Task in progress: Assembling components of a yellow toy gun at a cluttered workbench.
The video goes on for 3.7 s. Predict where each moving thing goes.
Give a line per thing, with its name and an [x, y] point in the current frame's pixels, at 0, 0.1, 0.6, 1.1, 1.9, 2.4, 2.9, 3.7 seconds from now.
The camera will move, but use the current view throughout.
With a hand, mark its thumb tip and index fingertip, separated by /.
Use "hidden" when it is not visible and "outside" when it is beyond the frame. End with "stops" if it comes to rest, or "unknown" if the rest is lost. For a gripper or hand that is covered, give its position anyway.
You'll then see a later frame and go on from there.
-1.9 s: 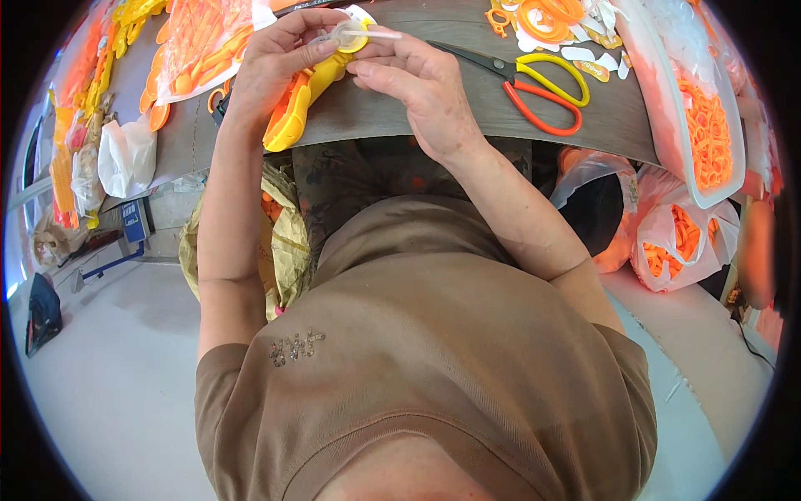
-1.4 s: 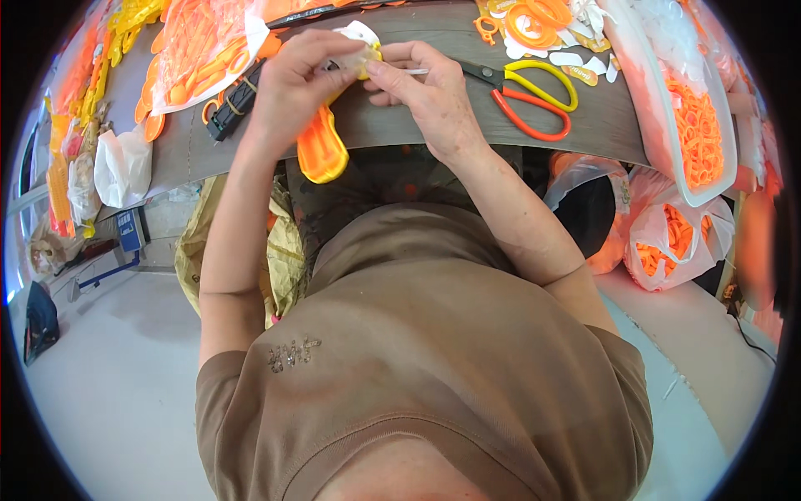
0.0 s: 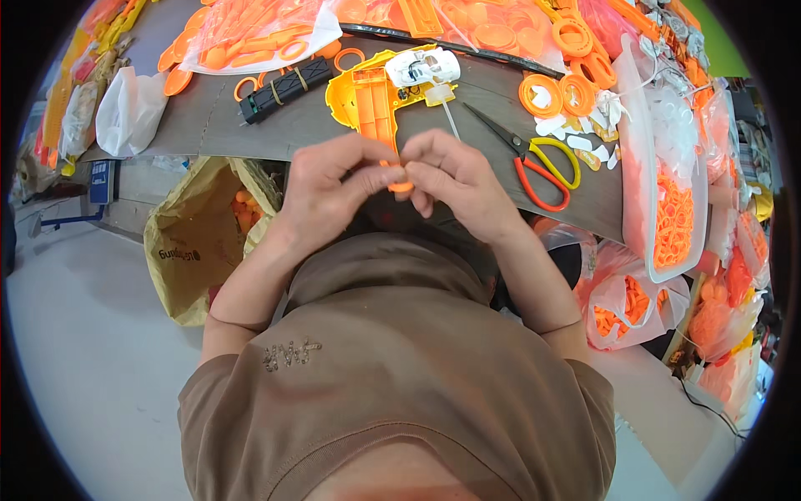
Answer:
orange ring trigger: [398, 182] [384, 160] [404, 114] [399, 120] [406, 117] stops
black battery pack with rubber bands: [285, 90] [285, 90] [285, 90] [285, 90] [295, 84] [268, 57] [328, 29] [312, 45]
left hand: [395, 176]/[394, 160] [385, 151]/[383, 141] [381, 130]/[377, 91] [381, 128]/[394, 103] [287, 106]/[269, 76] [287, 61]/[293, 47] [355, 50]/[355, 36] [337, 64]/[325, 43]
right hand: [405, 184]/[401, 182] [402, 181]/[398, 161] [411, 137]/[410, 118] [411, 133]/[414, 120] [393, 176]/[394, 136] [376, 188]/[375, 141] [374, 194]/[372, 146] [377, 186]/[372, 153]

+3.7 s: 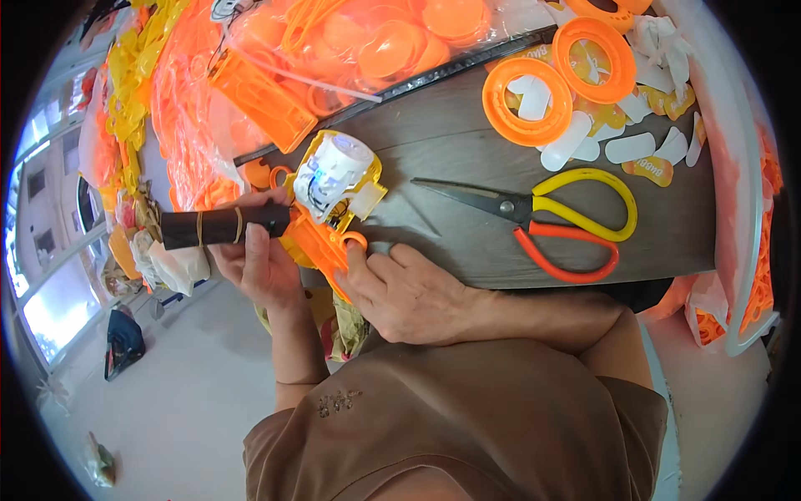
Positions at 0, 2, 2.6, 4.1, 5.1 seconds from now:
yellow toy gun body with white mechanism: [320, 219] [320, 219] [352, 237] [344, 236] [366, 276]
yellow toy gun cover shell: hidden [126, 238] [310, 253] [317, 208] [324, 247]
orange ring trigger: [354, 242] [354, 242] [345, 289] [356, 229] [375, 263]
black battery pack with rubber bands: [225, 225] [223, 289] stops
left hand: [256, 225]/[238, 202] [100, 264]/[92, 256] [327, 295]/[275, 232] [317, 238]/[282, 184] [324, 301]/[287, 201]
right hand: [371, 296]/[352, 264] [371, 271]/[349, 238] [355, 308]/[345, 304] [403, 209]/[406, 156] [380, 263]/[396, 168]

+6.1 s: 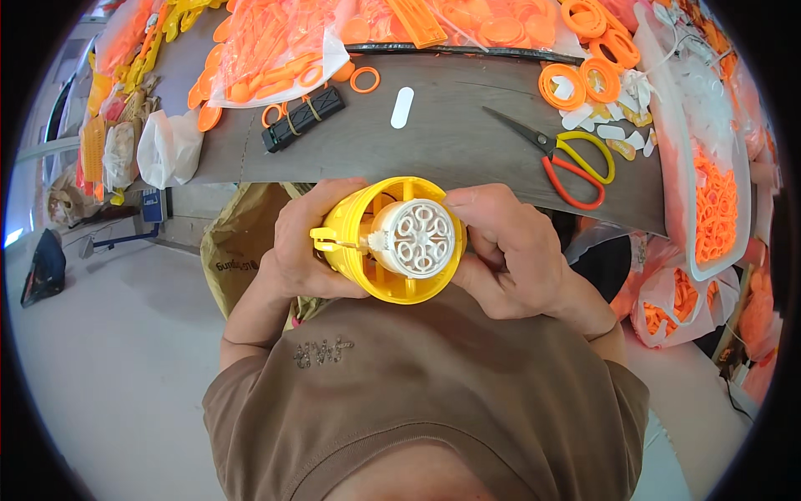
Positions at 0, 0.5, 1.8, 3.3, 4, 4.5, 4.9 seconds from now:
yellow toy gun body with white mechanism: [394, 219] [387, 217] [397, 152] [399, 207] [399, 229] [409, 208] [406, 211]
yellow toy gun cover shell: [382, 273] [370, 266] [397, 192] [404, 241] [404, 261] [412, 240] [406, 243]
left hand: [391, 277]/[357, 187] [371, 263]/[348, 193] [364, 207]/[310, 162] [377, 277]/[341, 220] [395, 284]/[361, 222] [394, 269]/[367, 218] [389, 270]/[360, 227]
right hand: [440, 254]/[438, 180] [436, 276]/[435, 149] [424, 230]/[467, 126] [441, 259]/[447, 185] [435, 287]/[440, 204] [434, 264]/[448, 188] [424, 269]/[440, 189]

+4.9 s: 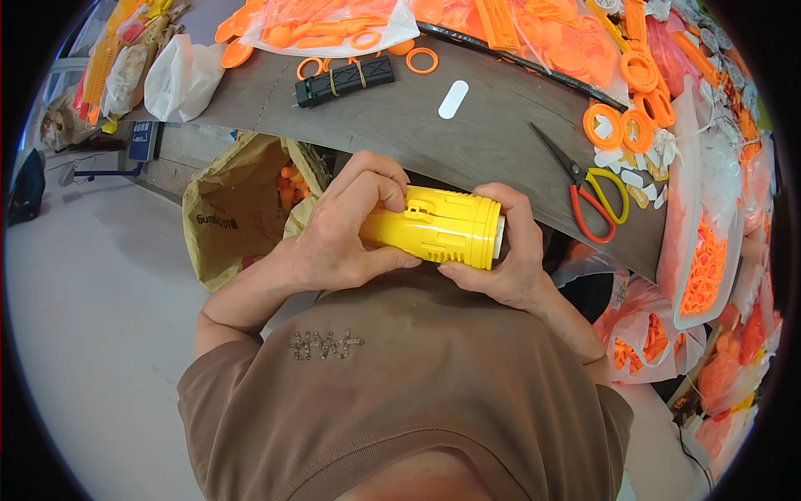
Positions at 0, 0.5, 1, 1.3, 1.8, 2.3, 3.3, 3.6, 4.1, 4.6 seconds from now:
yellow toy gun body with white mechanism: [441, 203] [438, 198] [446, 230] [451, 220] [330, 140] [362, 155] [336, 145] [345, 148] [315, 166] [333, 160]
yellow toy gun cover shell: [433, 235] [438, 237] [432, 269] [440, 255] [294, 154] [332, 157] [300, 180] [311, 200] [288, 205] [309, 193]
orange ring trigger: hidden hidden hidden hidden [357, 146] [388, 168] [364, 153] [392, 156] [350, 187] [367, 180]
left hand: [407, 260]/[395, 208] [418, 239]/[387, 169] [411, 258]/[428, 188] [421, 244]/[439, 189] [299, 195]/[323, 93] [316, 206]/[347, 113] [308, 221]/[334, 104] [361, 248]/[348, 116] [298, 282]/[322, 112] [219, 252]/[280, 69]
right hand: [441, 266]/[479, 190] [448, 279]/[498, 190] [433, 292]/[484, 213] [442, 274]/[487, 194] [457, 207]/[494, 90] [391, 171]/[390, 162] [454, 240]/[436, 153] [504, 187]/[448, 141] [431, 290]/[432, 173] [429, 263]/[443, 172]

